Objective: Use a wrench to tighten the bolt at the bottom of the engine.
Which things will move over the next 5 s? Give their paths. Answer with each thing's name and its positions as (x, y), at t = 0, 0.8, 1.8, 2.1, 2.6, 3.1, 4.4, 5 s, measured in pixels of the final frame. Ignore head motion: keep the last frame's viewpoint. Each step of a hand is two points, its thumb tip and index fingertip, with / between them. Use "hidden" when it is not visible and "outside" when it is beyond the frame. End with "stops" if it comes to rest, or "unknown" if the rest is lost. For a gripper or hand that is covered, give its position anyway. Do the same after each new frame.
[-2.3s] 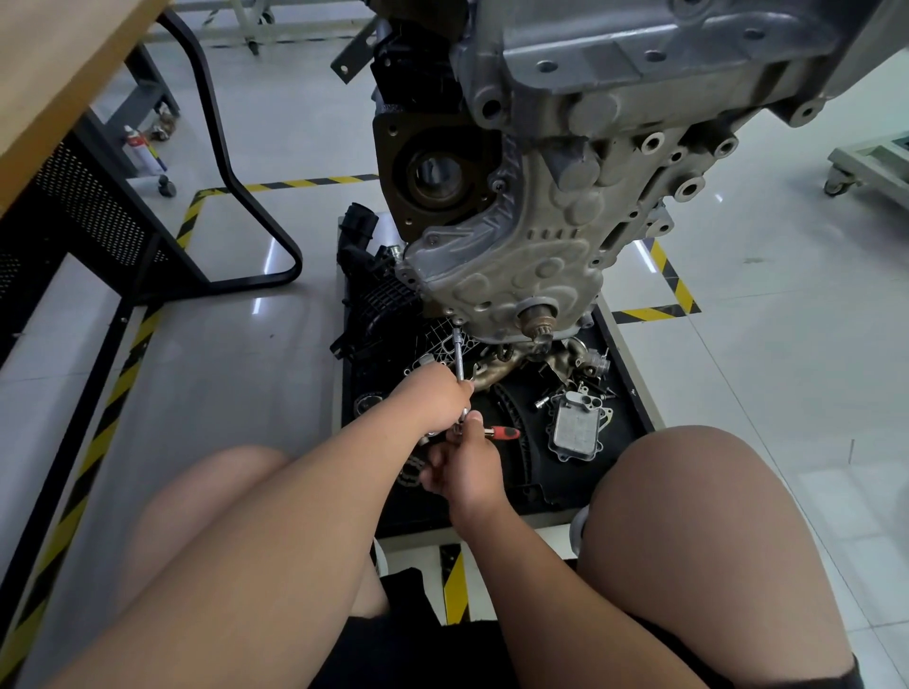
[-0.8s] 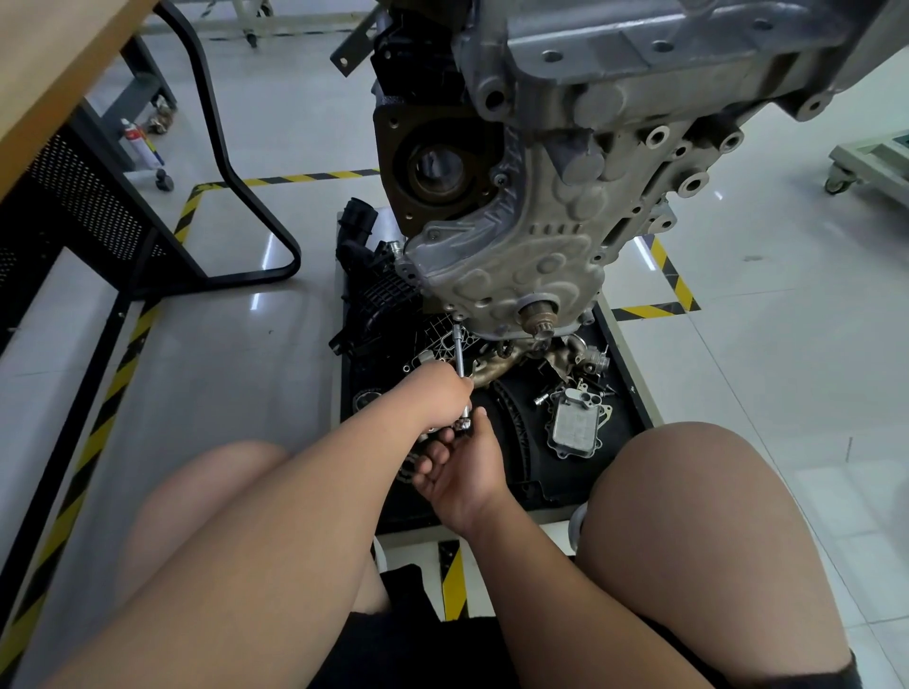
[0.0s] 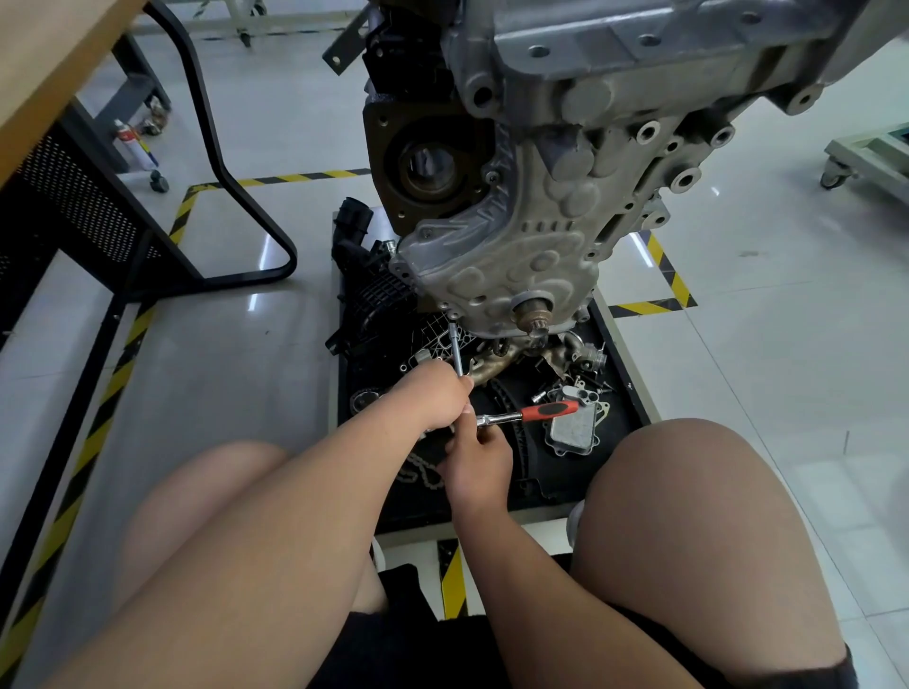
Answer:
red-handled ratchet wrench with socket extension: (484, 419) (463, 415) (485, 419) (486, 418) (466, 412) (457, 415) stops
right hand: (462, 402)/(451, 440) (476, 402)/(441, 430) (463, 403)/(453, 438) (464, 402)/(452, 436) (480, 400)/(444, 436) (467, 399)/(432, 431) (478, 400)/(437, 433) (470, 400)/(429, 440)

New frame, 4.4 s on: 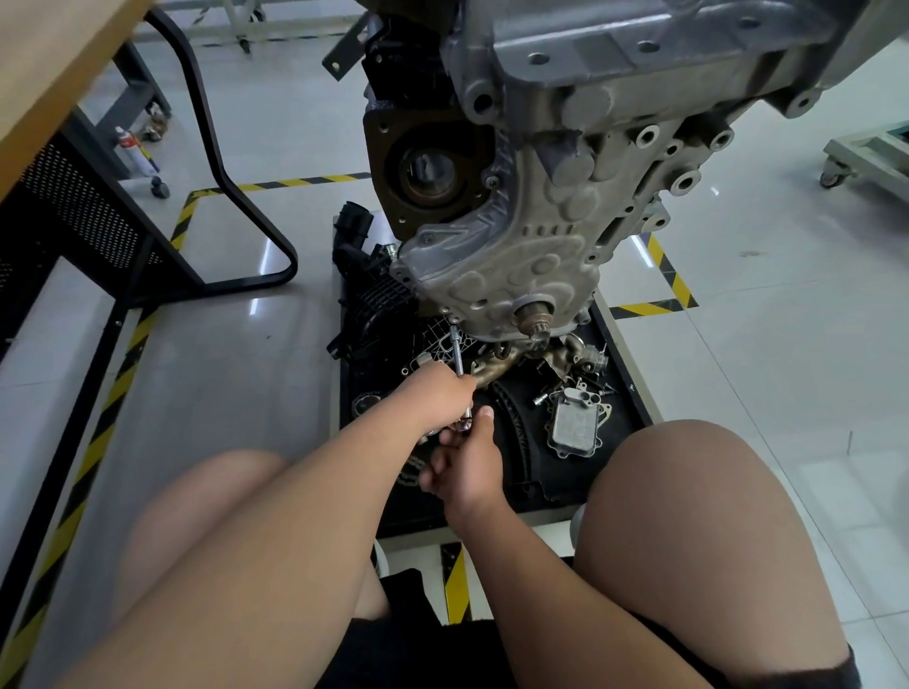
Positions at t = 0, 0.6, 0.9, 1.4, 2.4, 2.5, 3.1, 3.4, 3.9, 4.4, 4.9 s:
red-handled ratchet wrench with socket extension: (466, 418) (460, 417) (459, 413) (482, 424) (459, 416) (458, 416) (481, 424) (465, 417) (462, 417) (489, 427) (497, 424)
left hand: (467, 379)/(471, 406) (460, 379)/(445, 398) (461, 379)/(445, 402) (463, 377)/(448, 399) (461, 376)/(447, 399) (460, 377)/(446, 399) (462, 377)/(447, 396) (469, 373)/(455, 399) (464, 380)/(460, 398) (461, 380)/(454, 399) (467, 380)/(455, 406)
right hand: (480, 404)/(439, 437) (472, 404)/(432, 444) (462, 405)/(425, 431) (458, 408)/(451, 433) (471, 402)/(436, 437) (469, 401)/(430, 438) (463, 404)/(445, 434) (478, 404)/(435, 434) stops

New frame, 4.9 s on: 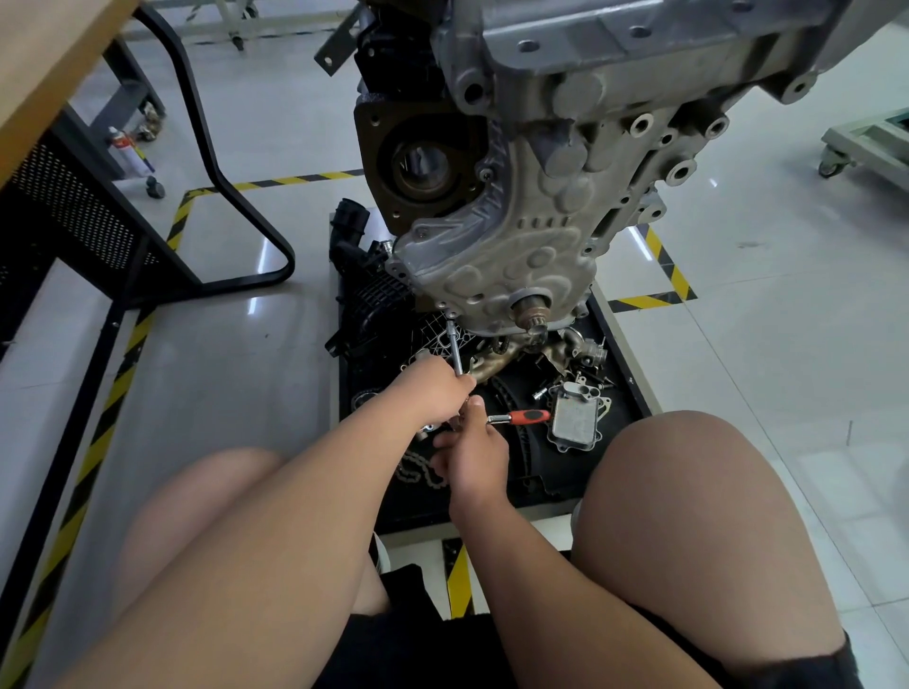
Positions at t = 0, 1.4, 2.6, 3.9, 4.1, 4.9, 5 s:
red-handled ratchet wrench with socket extension: (496, 419) (487, 418) (463, 411) (466, 411) (463, 411) (495, 417) (467, 409)

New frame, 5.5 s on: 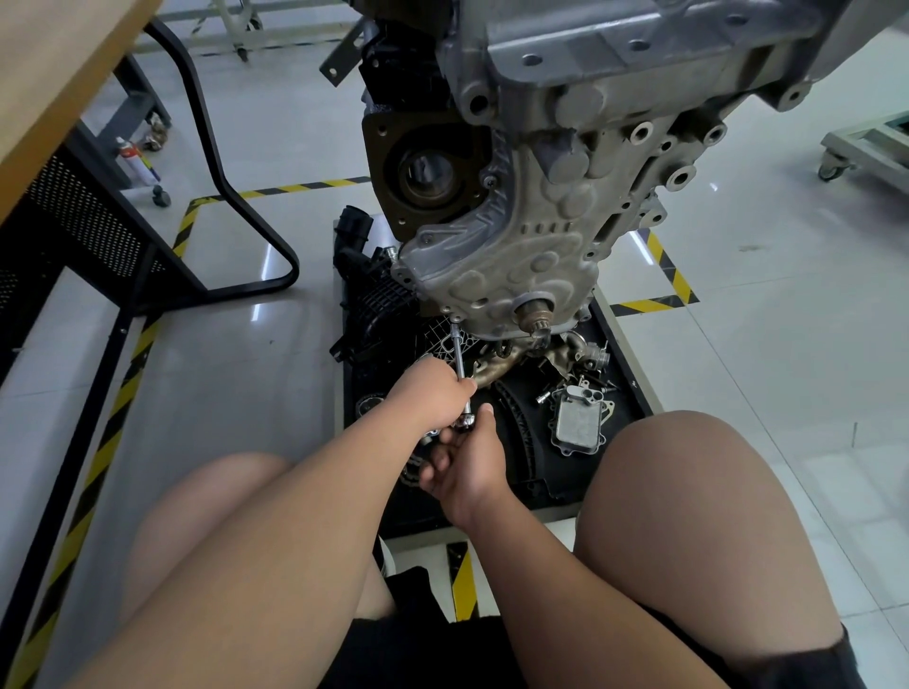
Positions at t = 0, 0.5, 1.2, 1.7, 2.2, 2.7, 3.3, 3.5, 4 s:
red-handled ratchet wrench with socket extension: (467, 413) (494, 424) (472, 412) (468, 414) (497, 422) (496, 419) (470, 417) (468, 417) (493, 420)

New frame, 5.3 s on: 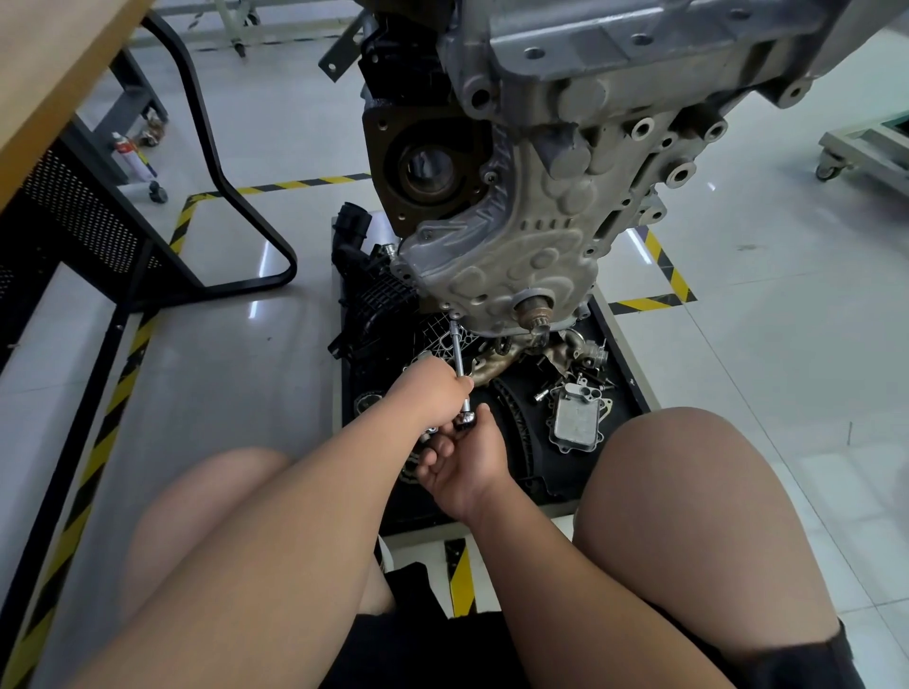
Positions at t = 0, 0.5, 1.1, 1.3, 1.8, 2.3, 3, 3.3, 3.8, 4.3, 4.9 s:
red-handled ratchet wrench with socket extension: (466, 412) (494, 417) (472, 410) (471, 412) (466, 412) (497, 416) (470, 410) (468, 411) (494, 419) (497, 416) (469, 410)

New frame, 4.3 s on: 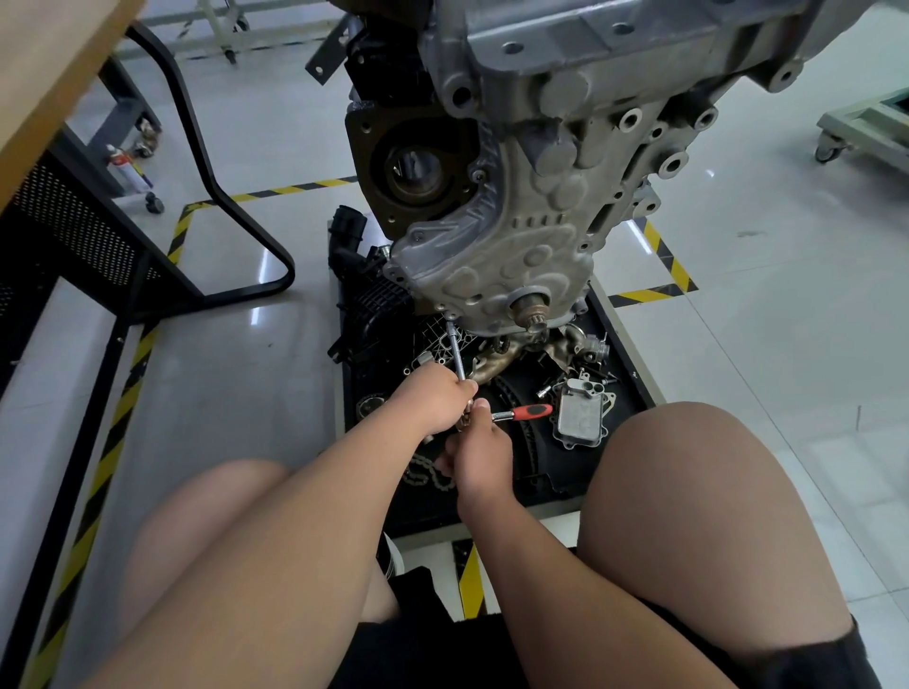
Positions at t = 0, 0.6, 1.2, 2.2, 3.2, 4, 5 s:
red-handled ratchet wrench with socket extension: (497, 416) (468, 412) (493, 417) (470, 409) (491, 415) (467, 411) (491, 414)

